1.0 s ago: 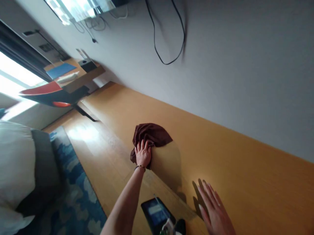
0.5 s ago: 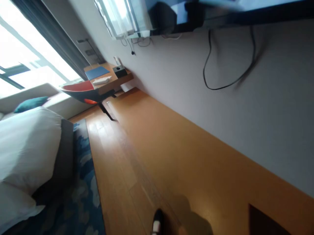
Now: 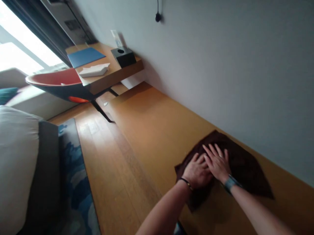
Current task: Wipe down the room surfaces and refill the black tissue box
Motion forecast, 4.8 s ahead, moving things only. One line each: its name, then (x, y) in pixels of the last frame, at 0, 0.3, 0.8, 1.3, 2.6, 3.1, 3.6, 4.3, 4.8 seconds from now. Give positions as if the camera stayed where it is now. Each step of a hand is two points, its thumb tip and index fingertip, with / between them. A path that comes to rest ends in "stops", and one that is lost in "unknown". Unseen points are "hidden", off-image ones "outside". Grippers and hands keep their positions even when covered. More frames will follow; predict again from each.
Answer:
dark maroon cloth: (228, 166) (169, 139) (173, 129) (176, 121) hidden hidden (125, 41) outside hidden
left hand: (215, 180)/(216, 173) (162, 157)/(164, 148) unknown
right hand: (207, 159)/(204, 150) (155, 143)/(153, 136) unknown

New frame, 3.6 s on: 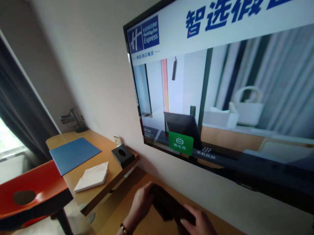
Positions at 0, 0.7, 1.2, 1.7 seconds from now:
dark maroon cloth: (169, 206) (207, 184) hidden hidden
left hand: (153, 198)/(160, 192) (198, 171)/(199, 162) unknown
right hand: (178, 213)/(173, 202) (231, 198)/(227, 202) unknown

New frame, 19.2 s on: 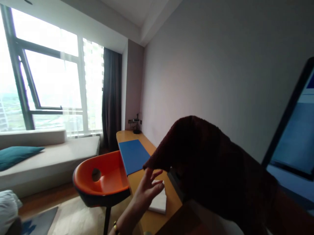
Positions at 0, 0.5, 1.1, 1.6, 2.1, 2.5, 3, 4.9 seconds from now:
dark maroon cloth: hidden (138, 184) (183, 179) (178, 167) (187, 186) (174, 170) hidden (150, 150)
black tissue box: (176, 184) (176, 184) (181, 181) (184, 179) (179, 182) (175, 184) (179, 175) hidden
left hand: (163, 182)/(161, 164) (133, 176)/(134, 176) (186, 189)/(189, 185) (178, 172)/(182, 167) (182, 188)/(186, 187) (178, 167)/(175, 168) unknown

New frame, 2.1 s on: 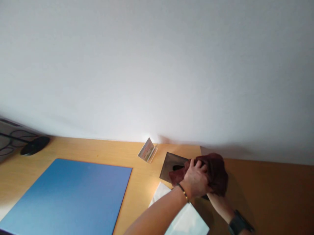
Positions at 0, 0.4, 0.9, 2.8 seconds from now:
dark maroon cloth: (209, 172) (169, 161) hidden (99, 186)
black tissue box: (190, 172) (188, 180) (196, 178) hidden
left hand: (211, 186)/(207, 173) (171, 152)/(167, 156) unknown

